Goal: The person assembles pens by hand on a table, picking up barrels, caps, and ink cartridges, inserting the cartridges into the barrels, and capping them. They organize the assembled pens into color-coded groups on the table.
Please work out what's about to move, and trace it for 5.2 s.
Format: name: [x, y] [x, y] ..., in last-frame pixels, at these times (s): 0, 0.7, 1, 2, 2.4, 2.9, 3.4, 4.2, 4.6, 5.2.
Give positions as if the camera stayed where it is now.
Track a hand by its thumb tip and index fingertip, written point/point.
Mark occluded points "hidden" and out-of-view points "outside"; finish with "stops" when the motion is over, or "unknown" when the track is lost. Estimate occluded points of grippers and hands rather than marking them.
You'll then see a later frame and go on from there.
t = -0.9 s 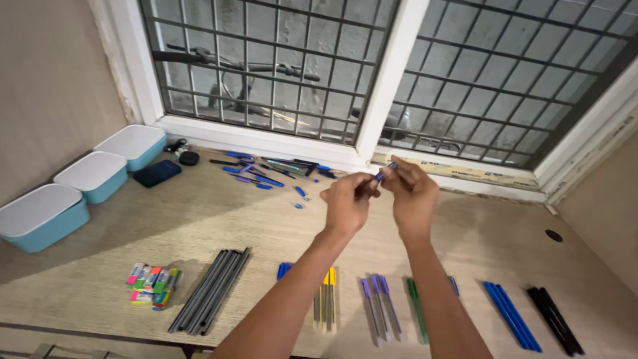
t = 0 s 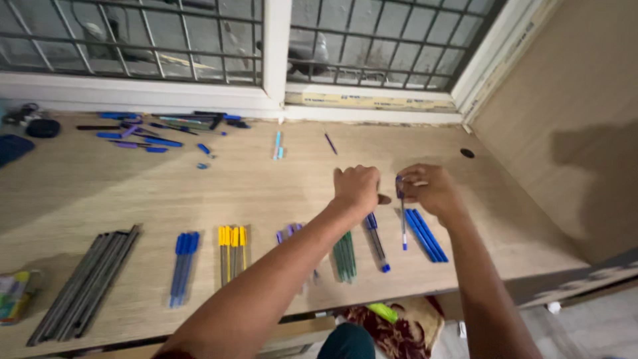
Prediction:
clear pen with blue cap: [403, 214] [386, 235] [385, 227] [385, 227] [385, 227] [385, 227] hidden hidden hidden hidden
clear pen with blue ends: [209, 130] [209, 130] [209, 130] [209, 130] [209, 130] [209, 130] [209, 130] [189, 135] [188, 137] [185, 139]
left hand: [384, 199]/[376, 193] [372, 221]/[370, 209] [371, 208]/[369, 200] [194, 159]/[188, 160] [174, 160]/[171, 160] [156, 153]/[156, 153] [148, 144]/[147, 142] [172, 131]/[178, 126] [173, 127]/[175, 124] [170, 131]/[173, 130]
right hand: [402, 187]/[400, 176] [393, 221]/[385, 207] [388, 211]/[387, 204] [295, 181]/[294, 180] [278, 175]/[275, 164] [224, 154]/[222, 148] [213, 132]/[207, 125] [202, 148]/[193, 141] [224, 149]/[221, 146] [221, 151]/[220, 150]

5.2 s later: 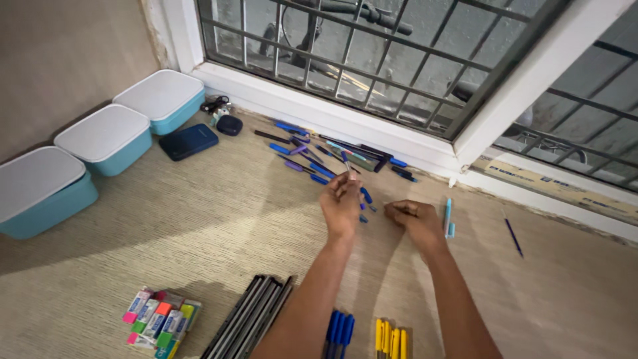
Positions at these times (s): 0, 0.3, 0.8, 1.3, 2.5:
clear pen with blue ends: [353, 179] [333, 169] [285, 172] [307, 164] [325, 159]
left hand: [355, 177]/[357, 176] [335, 169]/[336, 166] [287, 166]/[288, 163] [315, 165]/[313, 157] [330, 161]/[334, 160]
right hand: [391, 211]/[387, 207] [381, 191]/[377, 187] [337, 174]/[332, 169] [372, 162]/[367, 155] [368, 160]/[372, 150]

